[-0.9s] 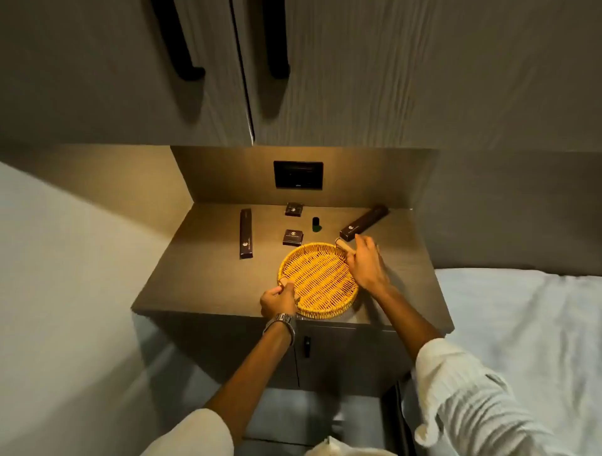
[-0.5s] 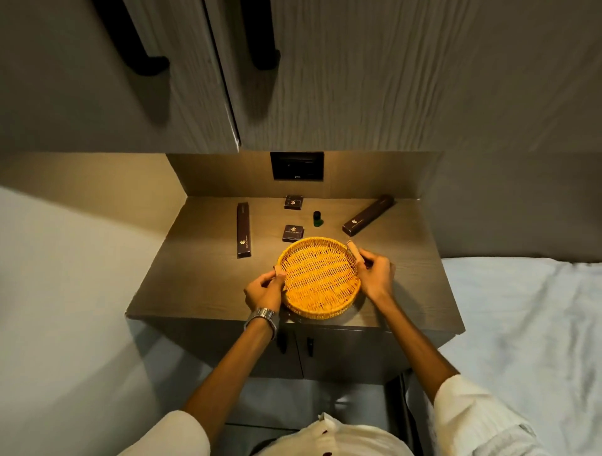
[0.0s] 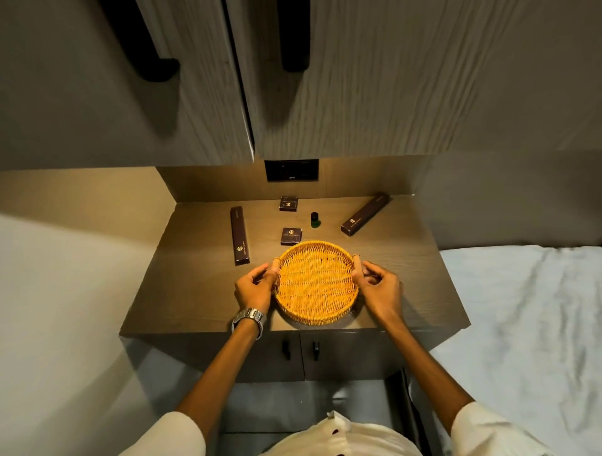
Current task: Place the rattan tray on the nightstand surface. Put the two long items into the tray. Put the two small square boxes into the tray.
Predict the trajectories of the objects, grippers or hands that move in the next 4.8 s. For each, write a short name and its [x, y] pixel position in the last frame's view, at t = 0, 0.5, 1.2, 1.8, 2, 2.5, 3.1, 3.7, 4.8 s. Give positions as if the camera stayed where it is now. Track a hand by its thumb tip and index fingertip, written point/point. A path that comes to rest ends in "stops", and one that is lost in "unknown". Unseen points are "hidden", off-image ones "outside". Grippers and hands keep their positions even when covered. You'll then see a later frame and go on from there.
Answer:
long dark brown box: [239, 235] [239, 230] [255, 233] [296, 257] [295, 259] [294, 260] [294, 270] stops
long dark brown box: [365, 213] [366, 212] [369, 226] [333, 255] [335, 254] [340, 256] [336, 266] stops
small square brown box: [291, 236] [291, 236] [291, 236] [291, 236] [291, 236] [291, 236] [291, 236] [284, 231] [321, 269]
small square brown box: [289, 203] [289, 203] [289, 203] [289, 203] [289, 203] [289, 203] [289, 203] [287, 207] [320, 298]
left hand: [274, 271]/[266, 267] [256, 236]/[239, 230] [267, 241]/[248, 230] [313, 277]/[297, 250] [307, 276]/[297, 264] [305, 275]/[293, 267] [277, 234]/[279, 217] [288, 242]/[289, 228] [321, 277]/[320, 264]
right hand: [357, 272]/[364, 263] [347, 222]/[352, 218] [361, 234]/[372, 231] [329, 271]/[335, 257] [333, 271]/[342, 267] [334, 272]/[342, 274] [315, 210]/[317, 215] [291, 212]/[290, 202] [328, 304]/[321, 291]

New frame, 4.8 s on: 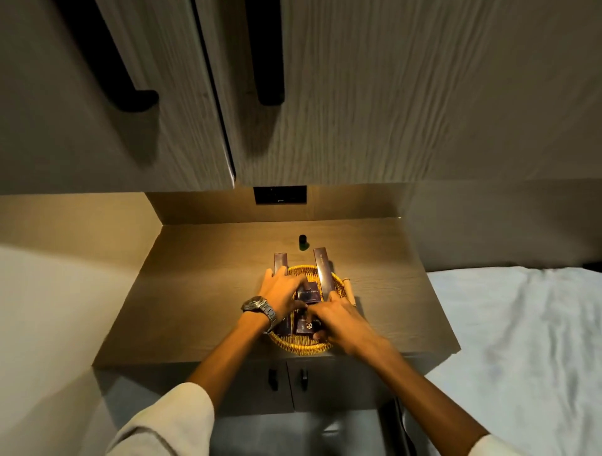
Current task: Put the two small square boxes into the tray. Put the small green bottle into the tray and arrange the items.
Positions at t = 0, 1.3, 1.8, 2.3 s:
small green bottle: [303, 243] [299, 234] [305, 274] [304, 283]
left hand: [308, 301]/[307, 288] [266, 255]/[257, 237] [266, 275]/[256, 256] [271, 283]/[262, 263]
right hand: [315, 329]/[309, 316] [296, 238]/[296, 229] [300, 281]/[302, 272] [303, 287]/[305, 270]

